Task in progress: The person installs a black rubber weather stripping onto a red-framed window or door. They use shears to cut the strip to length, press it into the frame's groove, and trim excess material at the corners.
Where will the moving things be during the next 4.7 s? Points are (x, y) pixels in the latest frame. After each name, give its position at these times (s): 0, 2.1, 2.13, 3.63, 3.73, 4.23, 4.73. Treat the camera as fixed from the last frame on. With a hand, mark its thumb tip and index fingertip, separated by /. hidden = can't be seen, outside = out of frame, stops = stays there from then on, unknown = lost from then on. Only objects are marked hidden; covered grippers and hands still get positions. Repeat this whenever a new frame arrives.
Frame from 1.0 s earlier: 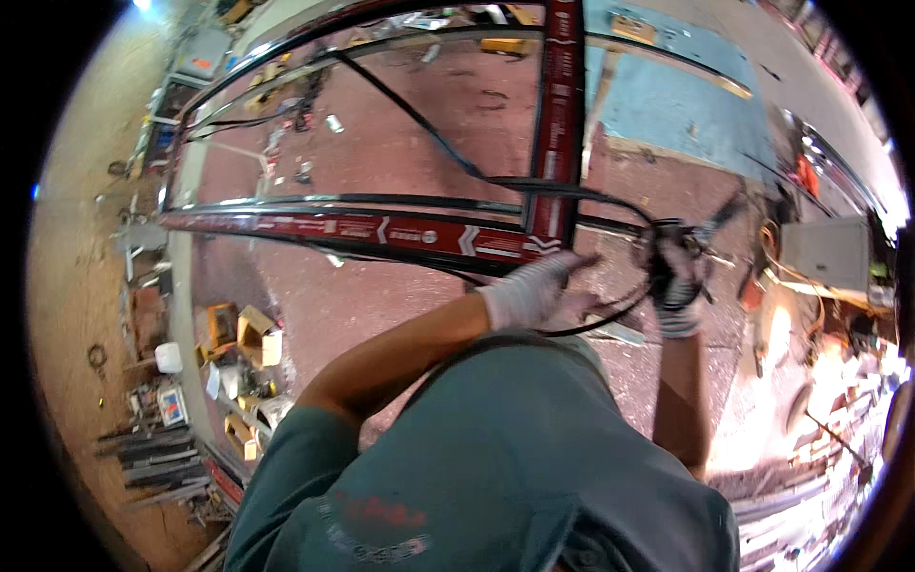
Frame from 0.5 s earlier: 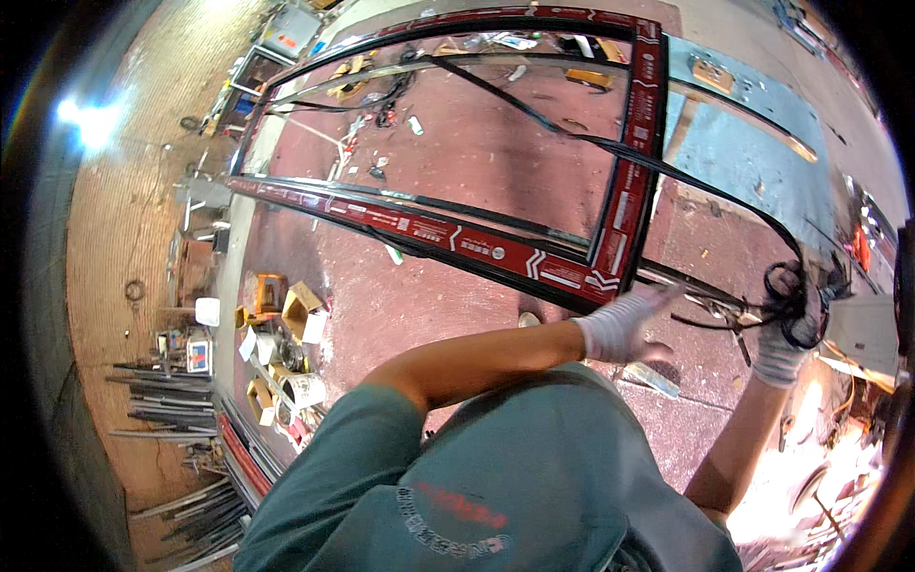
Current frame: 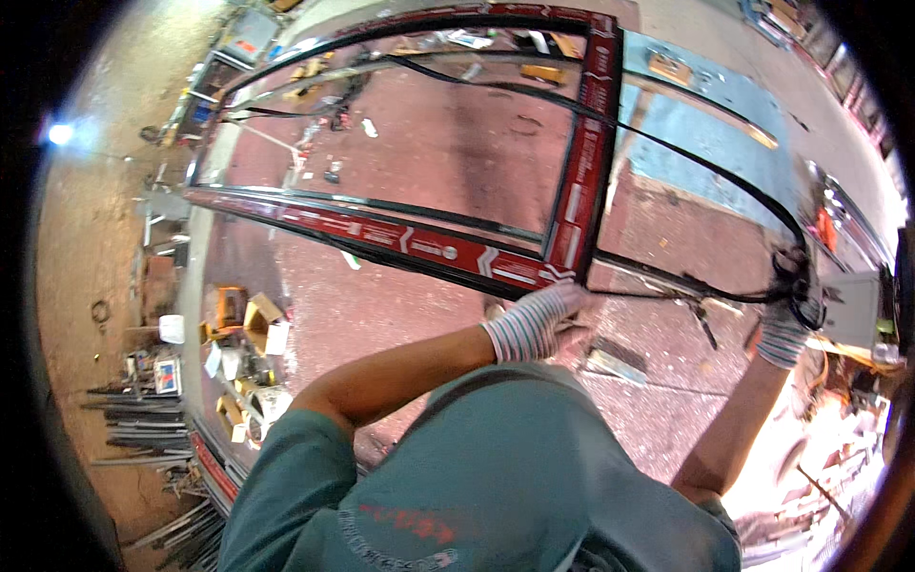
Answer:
large dark-handled shears: (798, 286) (581, 395) (574, 395) (553, 372) (563, 377) (580, 392) (592, 387)
long black rubber strip: (586, 112) (584, 142) (588, 143) (589, 151) (589, 149) (569, 122) (569, 122)
black rubber weather strip length: (429, 272) (486, 285) (487, 285) (489, 288) (491, 288) (454, 278) (373, 260)
left hand: (591, 339)/(605, 306) (617, 333)/(624, 327) (618, 331)/(624, 324) (627, 323)/(631, 319) (630, 318)/(632, 314) (529, 216)/(539, 213) (435, 312)/(444, 304)
right hand: (811, 259)/(803, 244) (575, 387)/(566, 387) (567, 385)/(559, 384) (538, 361)/(540, 365) (554, 372)/(542, 377) (573, 384)/(553, 394) (581, 382)/(570, 393)

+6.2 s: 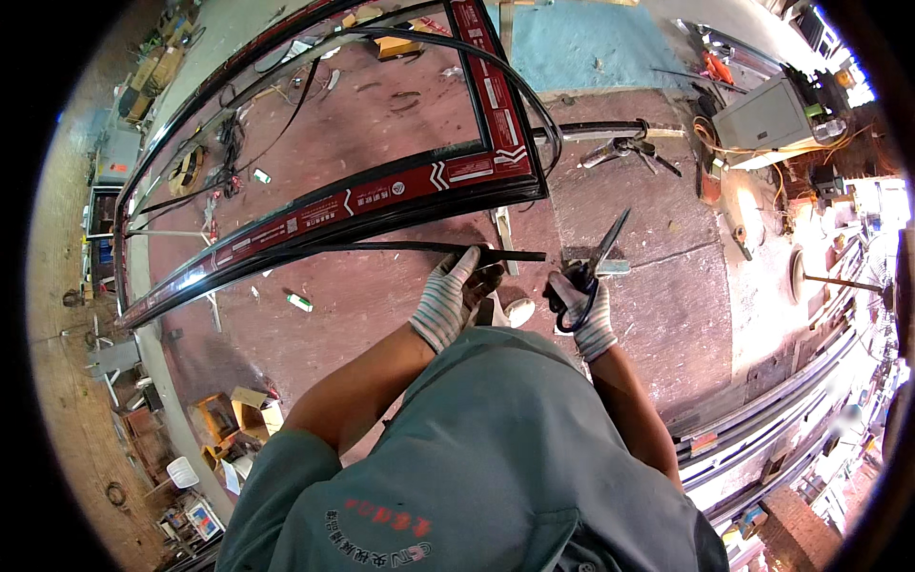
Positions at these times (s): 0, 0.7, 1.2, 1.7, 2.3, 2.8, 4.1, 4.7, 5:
large dark-handled shears: (588, 269) (582, 249) (565, 248) (523, 267) (532, 289) (530, 296) (533, 303) (535, 310) (541, 323)
black rubber weather strip length: (407, 246) (382, 238) (332, 230) (282, 229) stops
left hand: (472, 251)/(482, 252) (476, 258)/(482, 255) (487, 238)/(496, 233) (461, 206)/(470, 203) (461, 207)/(472, 208) (464, 220)/(472, 219) (467, 232)/(477, 230) (474, 234)/(486, 237) (483, 247)/(492, 244)
right hand: (550, 275)/(557, 283) (534, 251)/(544, 259) (518, 264)/(535, 267) (518, 301)/(529, 324) (516, 323)/(545, 332) (511, 329)/(538, 338) (511, 347)/(543, 352) (508, 351)/(541, 353) (512, 359)/(543, 364)

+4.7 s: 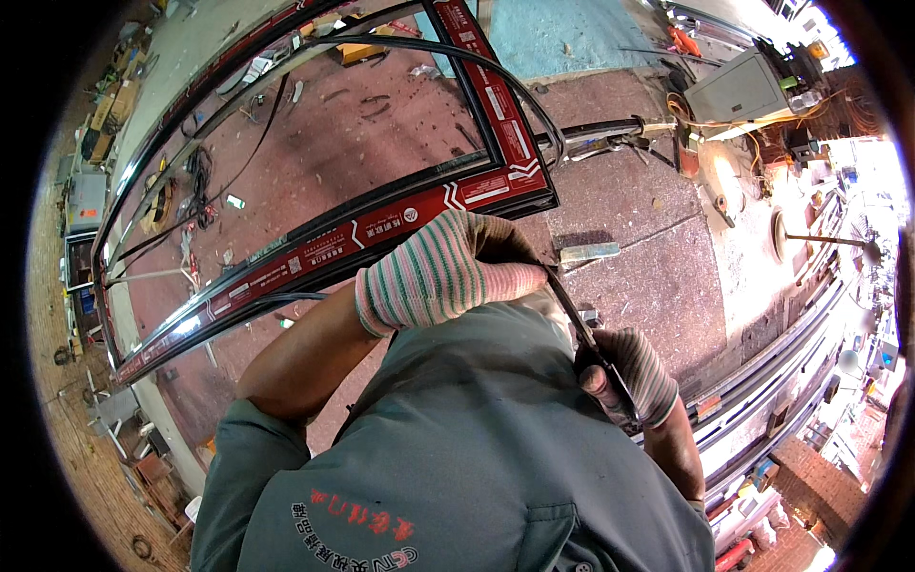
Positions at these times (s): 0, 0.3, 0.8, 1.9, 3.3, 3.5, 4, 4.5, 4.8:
large dark-handled shears: (590, 340) (592, 348) (621, 332) (493, 110) (495, 103) stops
black rubber weather strip length: (310, 296) (315, 299) (325, 303) (302, 306) (418, 242) (416, 249) (421, 245) (415, 251) (415, 249)
left hand: (537, 281)/(542, 278) (544, 291)/(547, 284) (541, 281)/(552, 279) (487, 291)/(503, 270) (524, 196)/(522, 186) (518, 198)/(515, 189) (523, 195)/(516, 170) (526, 194)/(483, 145) (527, 191)/(494, 148)
right hand: (572, 383)/(590, 373) (571, 387)/(589, 380) (619, 365)/(592, 371) (490, 130)/(519, 130) (598, 329)/(603, 329) (617, 307)/(621, 309) (612, 306)/(613, 309) (612, 319)/(613, 321) (616, 322)/(615, 326)

